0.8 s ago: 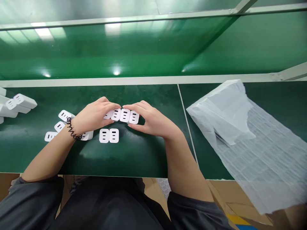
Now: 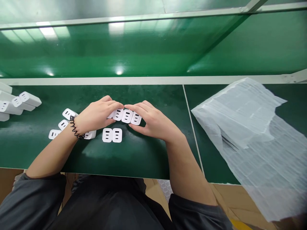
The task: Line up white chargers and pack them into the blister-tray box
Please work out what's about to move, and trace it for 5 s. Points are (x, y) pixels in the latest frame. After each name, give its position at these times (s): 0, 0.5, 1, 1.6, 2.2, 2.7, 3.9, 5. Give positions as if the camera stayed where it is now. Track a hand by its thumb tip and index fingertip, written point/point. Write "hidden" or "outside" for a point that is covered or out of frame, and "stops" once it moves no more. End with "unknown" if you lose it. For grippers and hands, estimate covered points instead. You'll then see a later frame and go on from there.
white charger: (111, 115) (111, 115) (112, 114) (110, 113) (103, 113) (106, 114) (112, 114) (106, 115)
white charger: (118, 114) (118, 114) (120, 113) (119, 113) (122, 115) (125, 116) (132, 115) (123, 115)
white charger: (137, 118) (137, 118) (138, 115) (136, 102) (114, 112) (114, 111) (121, 114) (115, 116)
left hand: (114, 119)/(122, 108) (114, 118)/(122, 108) (117, 119)/(122, 107) (114, 119)/(119, 106) (109, 118)/(114, 98) (110, 120)/(116, 103) (120, 120)/(120, 108) (108, 123)/(113, 110)
right hand: (132, 122)/(123, 108) (132, 122)/(123, 108) (134, 120)/(126, 106) (137, 107)/(138, 88) (118, 120)/(114, 103) (120, 124)/(115, 102) (129, 115)/(124, 102) (121, 126)/(119, 102)

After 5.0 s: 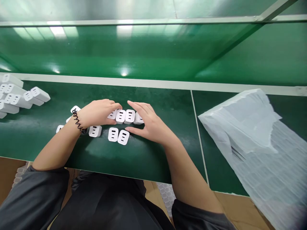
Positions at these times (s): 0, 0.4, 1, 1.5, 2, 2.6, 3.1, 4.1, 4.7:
white charger: (112, 114) (112, 115) (113, 115) (120, 107) (149, 92) (147, 95) stops
white charger: (130, 116) (129, 116) (131, 114) (138, 108) (167, 97) (164, 100) stops
white charger: (139, 118) (136, 120) (137, 118) (144, 112) (175, 101) (173, 104) stops
white charger: (121, 116) (120, 116) (122, 115) (129, 108) (158, 94) (156, 97) stops
white charger: (113, 134) (113, 134) (113, 134) (113, 134) (113, 134) (112, 134) (110, 134) (108, 137) (107, 139)
white charger: (95, 131) (95, 131) (95, 131) (95, 131) (95, 131) (95, 131) (95, 131) (99, 138) (97, 140)
left hand: (114, 122)/(119, 110) (115, 123)/(119, 112) (110, 120)/(118, 111) (121, 113)/(127, 101) (143, 101)/(155, 82) (70, 132)/(68, 113) (99, 137)/(91, 118) (104, 143)/(101, 129) (103, 145)/(103, 132)
right hand: (127, 127)/(127, 103) (126, 125)/(124, 105) (127, 121)/(124, 106) (133, 114)/(132, 100) (160, 101)/(167, 85) (109, 148)/(108, 127) (106, 142)/(106, 128) (111, 147)/(103, 128) (110, 144)/(104, 134)

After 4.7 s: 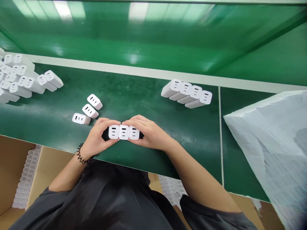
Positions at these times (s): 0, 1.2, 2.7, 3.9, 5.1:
white charger: (172, 88) (172, 88) (172, 88) (172, 88) (142, 114)
white charger: (134, 132) (134, 132) (145, 129) (136, 118) (131, 111)
left hand: (119, 137)/(120, 124) (120, 138)/(119, 126) (123, 138)/(123, 128) (136, 124)/(137, 110) (130, 116)/(136, 104)
right hand: (127, 136)/(122, 126) (127, 136)/(121, 126) (138, 130)/(137, 120) (137, 132)/(142, 101) (141, 119)/(141, 104)

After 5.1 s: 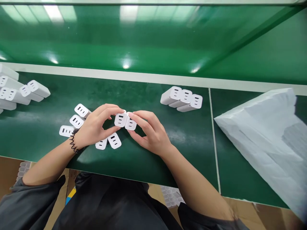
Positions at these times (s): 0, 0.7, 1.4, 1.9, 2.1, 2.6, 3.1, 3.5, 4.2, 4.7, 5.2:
white charger: (131, 123) (132, 123) (133, 122) (133, 122) (134, 122) (133, 122) (131, 119) (136, 121) (135, 119) stops
white charger: (121, 119) (121, 120) (122, 120) (122, 120) (122, 120) (122, 119) (120, 118) (127, 120) stops
right hand: (131, 128)/(128, 115) (132, 128)/(128, 115) (131, 128)/(130, 113) (131, 128)/(130, 113) (132, 129)/(130, 114) (132, 128)/(129, 115) (131, 126)/(127, 112) (128, 131)/(126, 113) (125, 131)/(127, 110) (125, 127)/(131, 106) (126, 127)/(129, 106)

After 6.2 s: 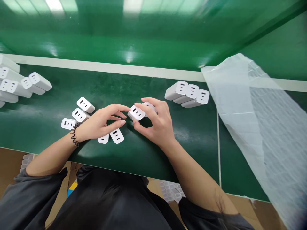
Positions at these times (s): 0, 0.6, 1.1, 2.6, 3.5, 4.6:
white charger: (150, 107) (153, 108) (152, 108) (157, 92) (157, 92) (163, 87)
white charger: (136, 113) (143, 106) (142, 107) (144, 94) (149, 86) (151, 85)
white charger: (117, 135) (117, 135) (117, 135) (117, 135) (117, 135) (99, 108)
white charger: (85, 105) (85, 105) (85, 105) (85, 105) (85, 105) (81, 110)
white charger: (80, 115) (80, 115) (80, 115) (80, 115) (80, 115) (76, 120)
left hand: (125, 123)/(131, 111) (129, 132)/(119, 144) (126, 137)/(115, 152) (124, 116)/(119, 129) (58, 70)/(74, 81) (79, 127)/(80, 97)
right hand: (137, 117)/(135, 104) (142, 111)/(142, 98) (141, 112)/(142, 99) (146, 98)/(147, 84) (160, 94)/(156, 75) (97, 116)/(88, 106)

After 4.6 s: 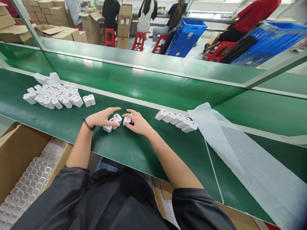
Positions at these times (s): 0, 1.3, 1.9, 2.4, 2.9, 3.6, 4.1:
white charger: (127, 121) (130, 116) stops
white charger: hidden (125, 117) (113, 107) (127, 106) (179, 154) (161, 161) (160, 160)
white charger: (118, 118) (121, 117) (110, 114) (123, 113) (163, 149) (147, 156) (146, 155)
white charger: (114, 123) (118, 119) (110, 120) (122, 120) (150, 142) (136, 149) (135, 149)
white charger: (107, 128) (116, 121) (111, 128) (122, 128) (139, 133) (126, 142) (126, 142)
left hand: (120, 126)/(121, 110) (125, 121)/(120, 113) (107, 104)/(116, 112) (108, 106)/(122, 111) (109, 105)/(121, 111) stops
right hand: (127, 124)/(122, 117) (130, 120)/(127, 109) (121, 127)/(119, 116) (129, 124)/(132, 105) (157, 132)/(145, 122) (143, 138)/(134, 130) (144, 139)/(133, 130)

